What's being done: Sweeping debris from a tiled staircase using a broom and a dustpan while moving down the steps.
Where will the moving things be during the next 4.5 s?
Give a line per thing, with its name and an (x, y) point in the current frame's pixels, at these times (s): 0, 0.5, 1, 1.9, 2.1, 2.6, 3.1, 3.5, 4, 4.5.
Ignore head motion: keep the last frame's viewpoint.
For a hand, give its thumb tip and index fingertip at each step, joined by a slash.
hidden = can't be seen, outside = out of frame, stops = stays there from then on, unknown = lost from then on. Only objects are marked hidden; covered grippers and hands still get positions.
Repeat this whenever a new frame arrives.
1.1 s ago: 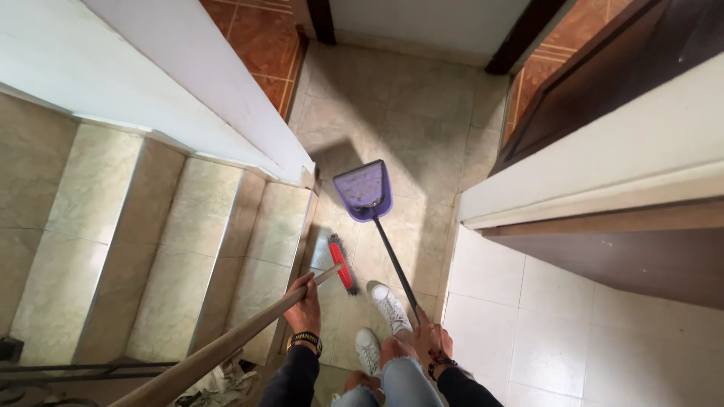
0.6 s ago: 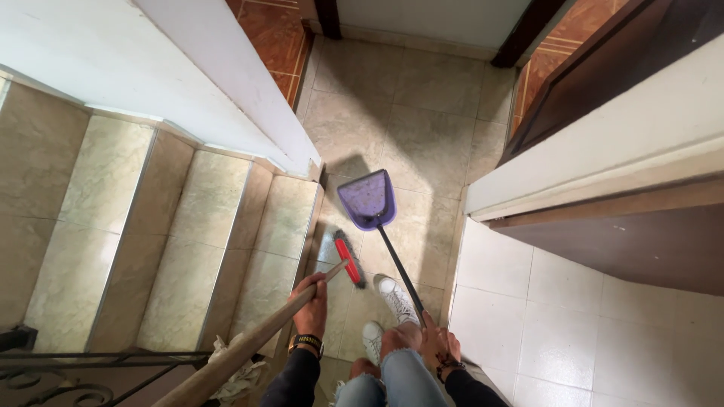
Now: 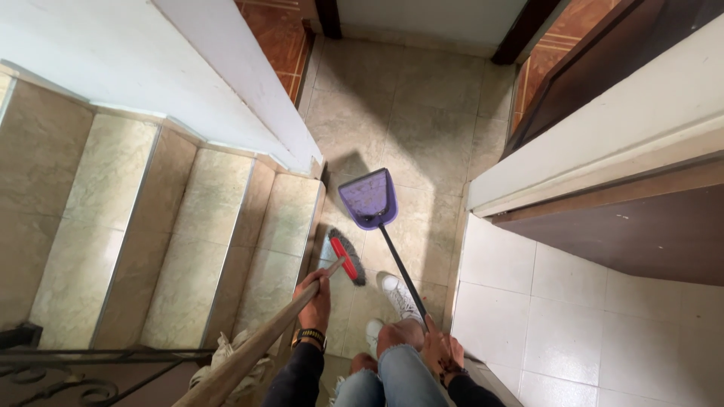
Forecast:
red broom with wooden handle: (313, 289) (312, 290) (308, 291) (303, 297) (298, 309) (271, 397) outside outside outside (358, 328)
purple long-handled dustpan: (372, 209) (372, 213) (368, 218) (362, 229) (356, 236) (332, 255) (305, 285) (298, 281) (311, 291) (311, 345)
left hand: (322, 279)/(329, 274) (322, 279)/(329, 277) (319, 281)/(326, 279) (313, 285)/(320, 284) (306, 299)/(314, 294) (278, 383)/(283, 370) outside outside outside (397, 347)/(379, 367)
right hand: (427, 331)/(428, 311) (430, 338)/(429, 316) (429, 342)/(427, 319) (424, 338)/(420, 320) (404, 327)/(409, 313) (371, 292)/(368, 288) (316, 296)/(318, 307) (302, 299)/(305, 303) (313, 303)/(323, 280) (410, 330)/(383, 326)

